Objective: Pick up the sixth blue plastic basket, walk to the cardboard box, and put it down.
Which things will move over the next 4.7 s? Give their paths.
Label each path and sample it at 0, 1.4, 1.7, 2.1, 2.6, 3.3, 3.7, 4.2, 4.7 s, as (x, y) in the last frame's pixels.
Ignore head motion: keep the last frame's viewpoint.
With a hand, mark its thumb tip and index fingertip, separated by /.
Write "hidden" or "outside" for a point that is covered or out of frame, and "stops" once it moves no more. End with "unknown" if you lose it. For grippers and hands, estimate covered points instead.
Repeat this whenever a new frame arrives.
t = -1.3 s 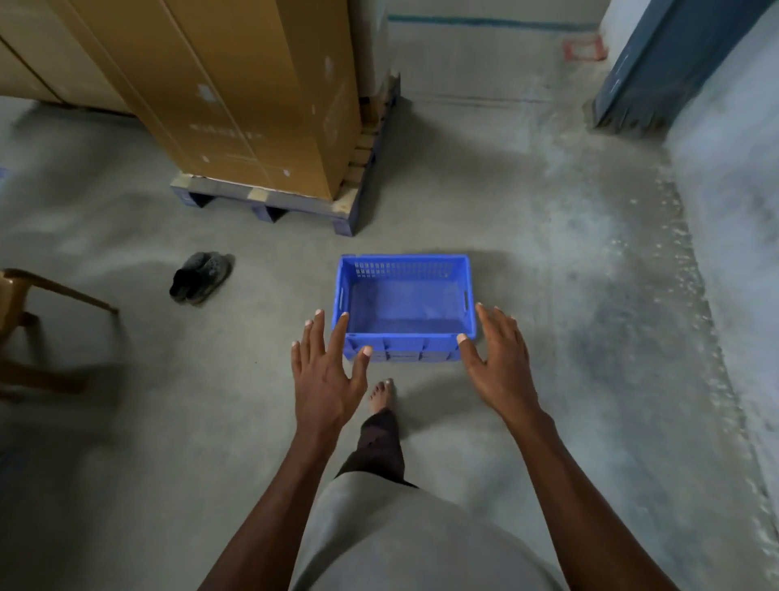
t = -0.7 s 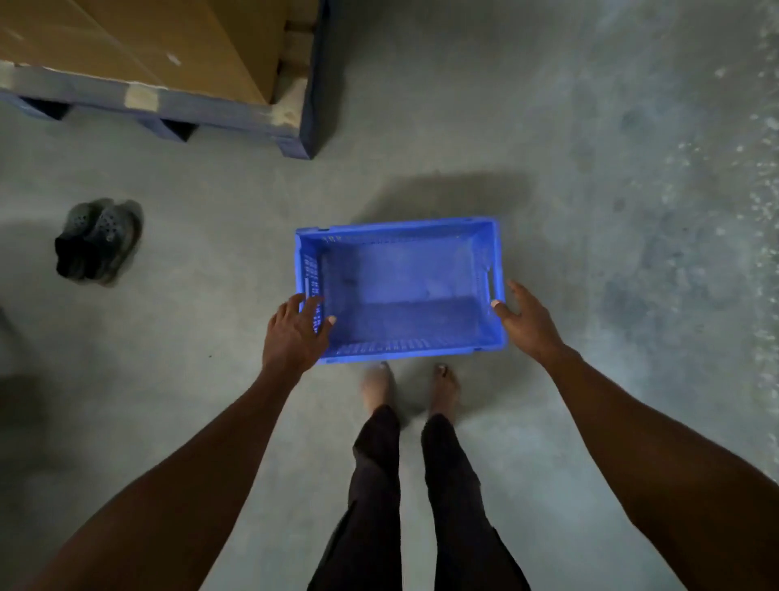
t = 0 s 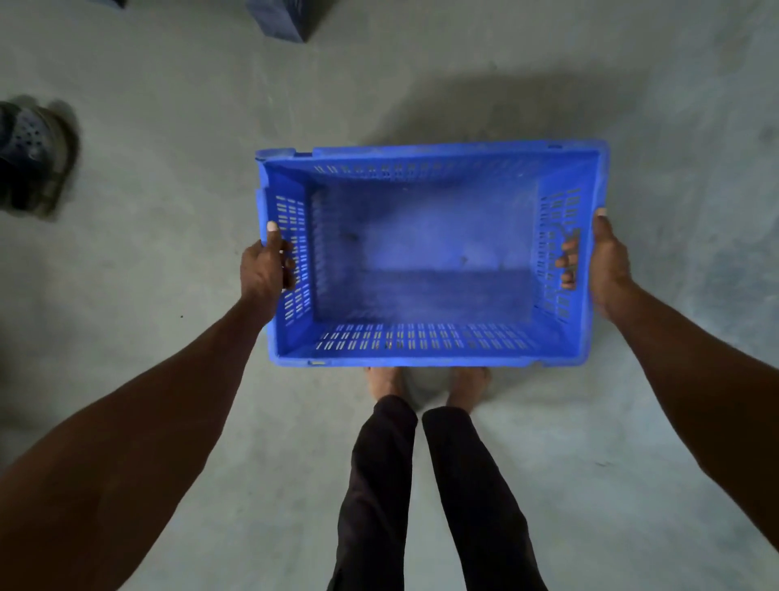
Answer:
blue plastic basket with solid bottom: (432, 256) hidden hidden hidden hidden outside outside outside outside

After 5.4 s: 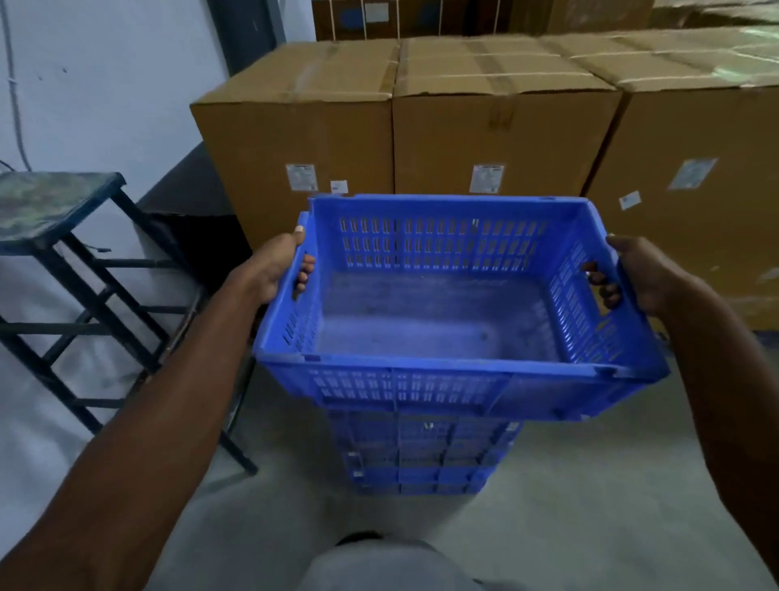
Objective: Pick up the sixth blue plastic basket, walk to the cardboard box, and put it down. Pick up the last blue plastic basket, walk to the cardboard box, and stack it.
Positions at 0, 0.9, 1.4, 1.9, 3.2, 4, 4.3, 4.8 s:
blue plastic basket with solid bottom: (450, 311) (437, 284) (449, 285) (443, 288) (458, 272) hidden hidden hidden
left hand: (302, 227)/(313, 261) (307, 231)/(319, 253) (319, 234)/(328, 257) (316, 235)/(324, 256) (683, 378)/(693, 330) unknown
right hand: (607, 236)/(588, 271) (549, 222)/(541, 252) (559, 224)/(548, 253) (553, 227)/(547, 253) (739, 405)/outside unknown

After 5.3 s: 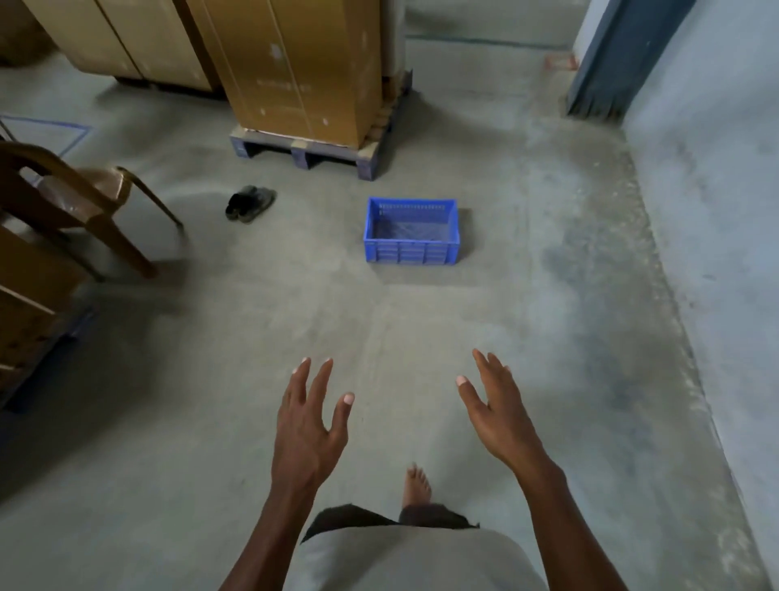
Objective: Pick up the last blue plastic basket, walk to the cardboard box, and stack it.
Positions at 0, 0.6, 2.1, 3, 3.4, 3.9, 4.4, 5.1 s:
blue plastic basket with lattice bottom: (411, 230) (411, 230) (413, 228) (426, 157) (455, 62) (486, 30) (516, 72) (488, 229)
left hand: (347, 393)/(327, 358) (368, 144)/(357, 136) (372, 235)/(366, 243) (375, 134)/(378, 148) (386, 26)/(389, 49) outside outside/(502, 20) (616, 145)/(579, 159)
right hand: (461, 379)/(475, 349) (429, 171)/(441, 163) (456, 209)/(454, 223) (482, 150)/(474, 159) (533, 50)/(523, 64) (581, 24)/(564, 40) (600, 98)/(574, 110) (440, 335)/(426, 325)

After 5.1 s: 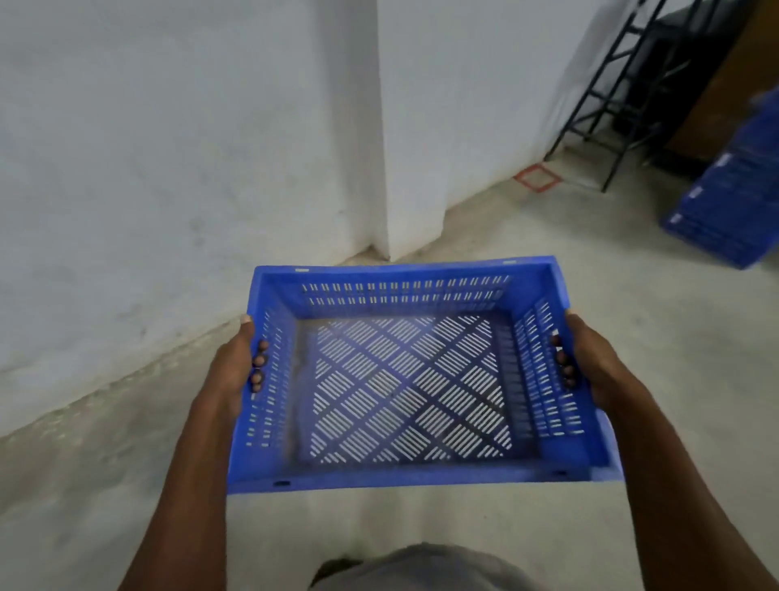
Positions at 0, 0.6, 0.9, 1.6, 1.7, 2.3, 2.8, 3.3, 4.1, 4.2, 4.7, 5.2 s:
blue plastic basket with lattice bottom: (414, 375) (600, 250) (670, 198) (775, 122) outside outside outside outside outside outside outside outside
left hand: (250, 311)/(264, 346) (507, 164)/(504, 190) (592, 116)/(585, 138) (704, 65)/(699, 82) (716, 59)/(711, 75) outside outside outside outside outside outside outside
right hand: (569, 310)/(553, 343) (763, 260)/(732, 282) outside outside outside outside outside outside outside outside outside outside

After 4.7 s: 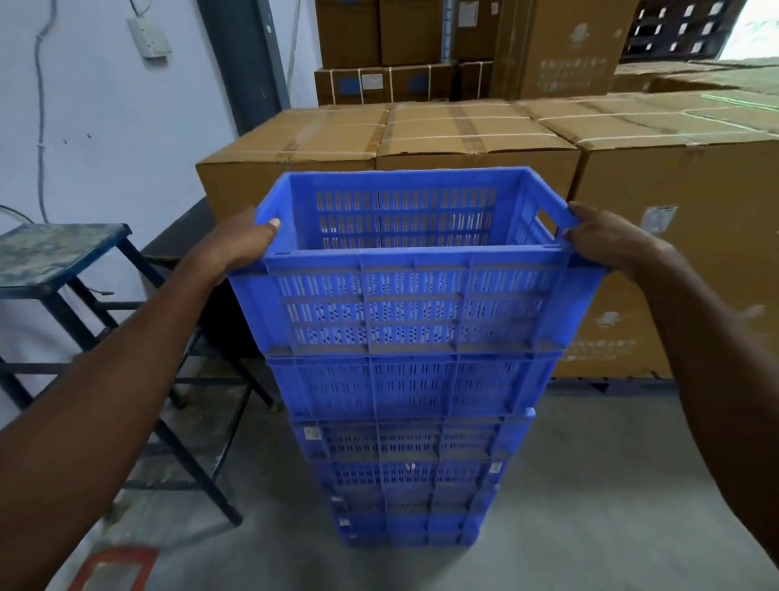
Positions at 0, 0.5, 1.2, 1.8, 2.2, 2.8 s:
left hand: (279, 217)/(256, 208) (268, 230)/(249, 212) (270, 225)/(247, 210) (273, 219)/(251, 207) stops

